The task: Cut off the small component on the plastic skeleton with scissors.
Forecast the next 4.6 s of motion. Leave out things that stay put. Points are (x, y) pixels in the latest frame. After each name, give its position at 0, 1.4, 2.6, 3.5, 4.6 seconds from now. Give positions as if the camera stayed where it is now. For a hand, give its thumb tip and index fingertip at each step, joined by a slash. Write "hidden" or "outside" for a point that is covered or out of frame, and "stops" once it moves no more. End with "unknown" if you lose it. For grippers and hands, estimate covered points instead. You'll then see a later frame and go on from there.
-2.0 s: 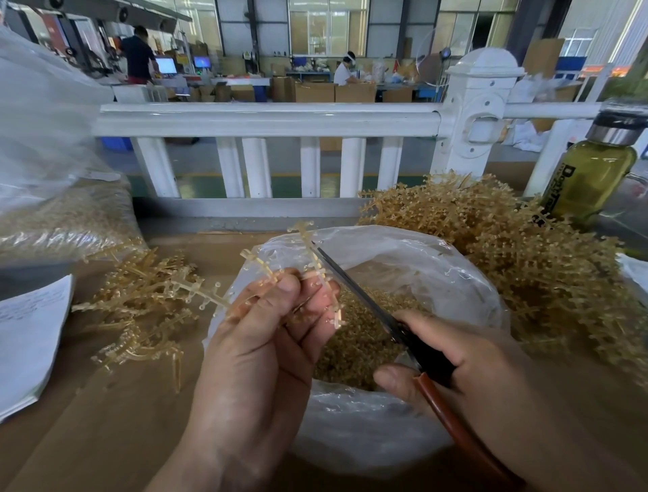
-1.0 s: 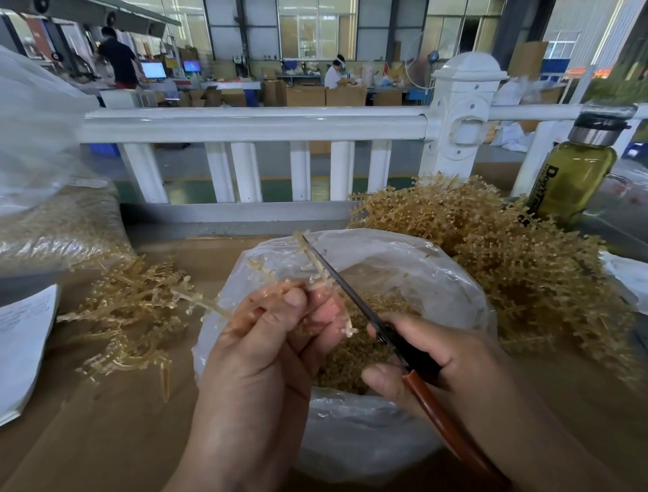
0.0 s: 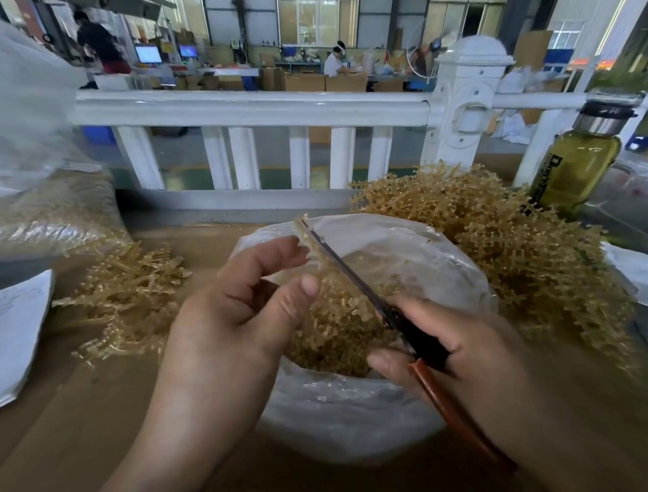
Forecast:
scissors with red-brown handles: (407, 333) (398, 345) (394, 343) stops
amber branched plastic skeleton: (329, 299) (332, 318) (328, 314) (322, 308) (333, 321)
left hand: (320, 287)/(311, 251) (310, 279)/(312, 294) (307, 279)/(309, 294) (283, 266)/(291, 273) (307, 267)/(310, 283)
right hand: (377, 362)/(373, 318) (364, 366)/(368, 333) (365, 367)/(374, 346) (362, 386)/(359, 329) (358, 381)/(355, 325)

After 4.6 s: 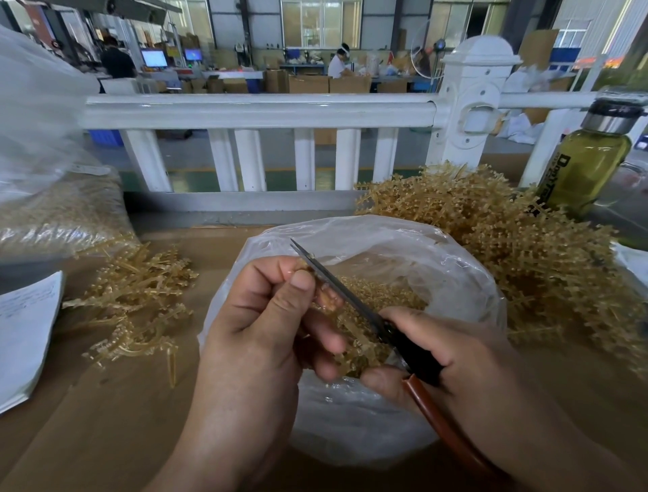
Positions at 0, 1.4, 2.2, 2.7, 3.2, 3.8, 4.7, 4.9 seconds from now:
scissors with red-brown handles: (401, 345) (404, 337) (485, 284) (439, 302) (423, 322) (404, 347) stops
amber branched plastic skeleton: (342, 323) (340, 325) (375, 300) (348, 291) (248, 245) (226, 235) (236, 244) (239, 237)
left hand: (316, 268)/(319, 285) (302, 273)/(310, 285) (334, 285)/(303, 268) unknown
right hand: (368, 383)/(364, 326) (375, 372)/(371, 323) (422, 299)/(439, 260) (395, 316)/(400, 269) unknown

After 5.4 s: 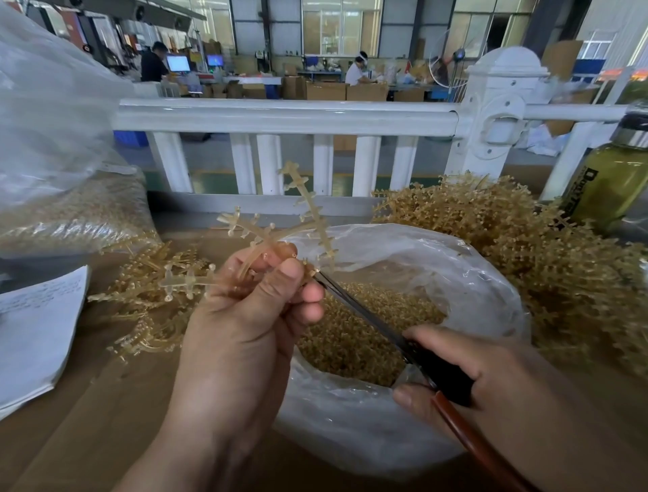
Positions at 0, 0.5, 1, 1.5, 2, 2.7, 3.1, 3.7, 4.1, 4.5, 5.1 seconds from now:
amber branched plastic skeleton: (263, 241) (265, 243) (260, 239) (269, 242) (270, 242) (271, 242) (273, 242) (269, 244) (274, 247) (274, 247) (283, 248)
left hand: (301, 270)/(292, 269) (302, 265)/(284, 263) (289, 248)/(287, 251) (293, 262)/(282, 258) (294, 266)/(284, 262) (299, 264)/(287, 265) (295, 259)/(292, 257) (291, 269)/(287, 271) (296, 274)/(296, 274) (303, 269)/(295, 268) (314, 274)/(301, 272)
right hand: (396, 404)/(388, 343) (402, 412)/(383, 341) (402, 418)/(381, 351) (391, 414)/(380, 349) (388, 402)/(390, 335) (389, 400)/(391, 325) (391, 395)/(397, 352) (395, 392)/(402, 357) (395, 391)/(404, 351) (395, 391)/(401, 343) (397, 387)/(398, 337)

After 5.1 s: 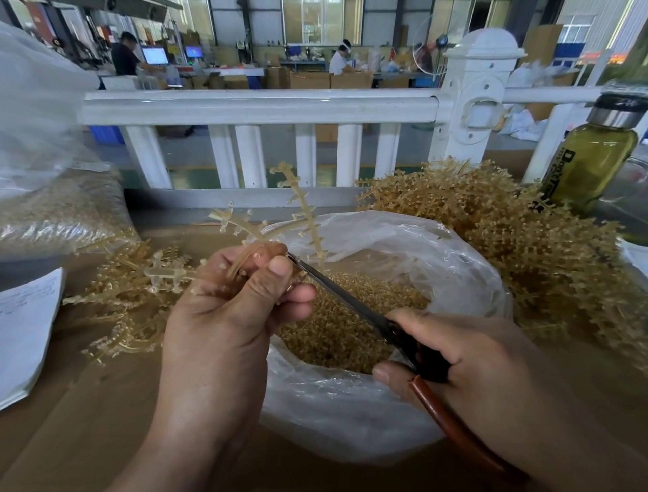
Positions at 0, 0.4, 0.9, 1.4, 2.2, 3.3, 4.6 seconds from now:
amber branched plastic skeleton: (257, 238) (258, 238) (257, 237) (261, 245) (254, 238) (266, 247) (269, 249)
left hand: (291, 263)/(277, 262) (283, 266)/(280, 265) (282, 251)/(283, 252) (283, 256)/(285, 258) (271, 259)/(276, 254) (283, 266)/(287, 267) (288, 266)/(291, 269)
right hand: (377, 371)/(380, 323) (380, 371)/(383, 321) (379, 378)/(385, 335) (375, 385)/(379, 304) (376, 382)/(374, 314) (370, 375)/(370, 310) (377, 371)/(381, 340)

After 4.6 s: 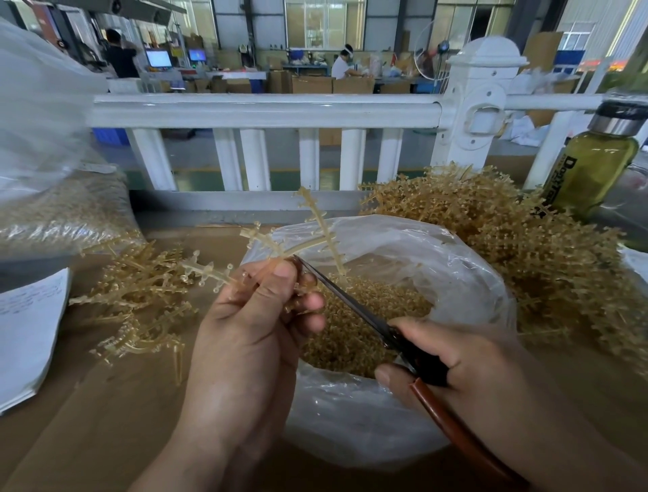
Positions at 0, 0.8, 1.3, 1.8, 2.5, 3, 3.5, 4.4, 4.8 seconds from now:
left hand: (297, 270)/(300, 273) (285, 262)/(288, 275) (287, 265)/(289, 276) (303, 262)/(291, 275) (297, 271)/(297, 280) (294, 267)/(296, 279) (286, 265)/(290, 274) (287, 266)/(290, 274) (294, 265)/(295, 276)
right hand: (384, 375)/(387, 344) (380, 390)/(377, 330) (379, 380)/(380, 306) (378, 378)/(376, 319) (383, 367)/(381, 332) (384, 369)/(380, 343) (378, 384)/(377, 310) (360, 387)/(365, 315) (365, 388)/(367, 314)

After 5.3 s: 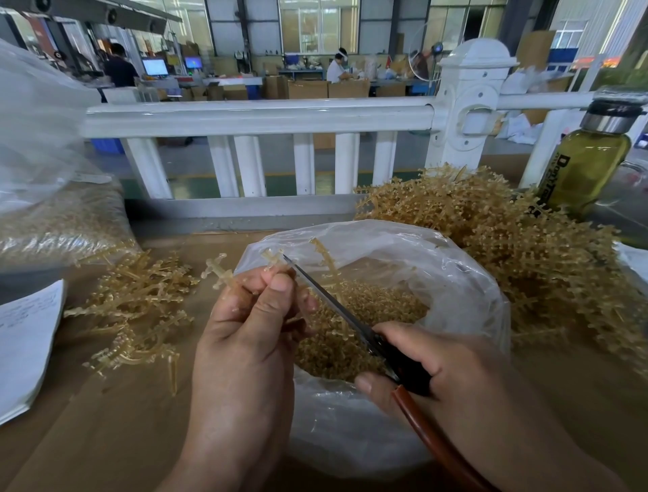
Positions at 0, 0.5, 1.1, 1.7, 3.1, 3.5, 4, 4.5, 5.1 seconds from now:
scissors with red-brown handles: (387, 354) (388, 354) (394, 350) (396, 351) (399, 349) (394, 351) (398, 349) (394, 356) (394, 362)
amber branched plastic skeleton: (279, 272) (279, 272) (295, 277) (294, 278) (291, 288) (288, 276) (291, 270) (281, 253) (267, 256)
left hand: (283, 279)/(288, 287) (285, 281)/(288, 289) (302, 284)/(308, 294) (302, 288)/(308, 295) (266, 266)/(286, 254) (280, 282)/(287, 250) (269, 273)/(266, 281) (271, 275)/(262, 283) (257, 272)/(239, 278)
right hand: (358, 391)/(358, 318) (361, 384)/(366, 343) (363, 383)/(370, 328) (367, 378)/(374, 337) (372, 384)/(360, 338) (364, 386)/(357, 344) (372, 383)/(364, 338) (369, 396)/(361, 347) (364, 402)/(364, 343)

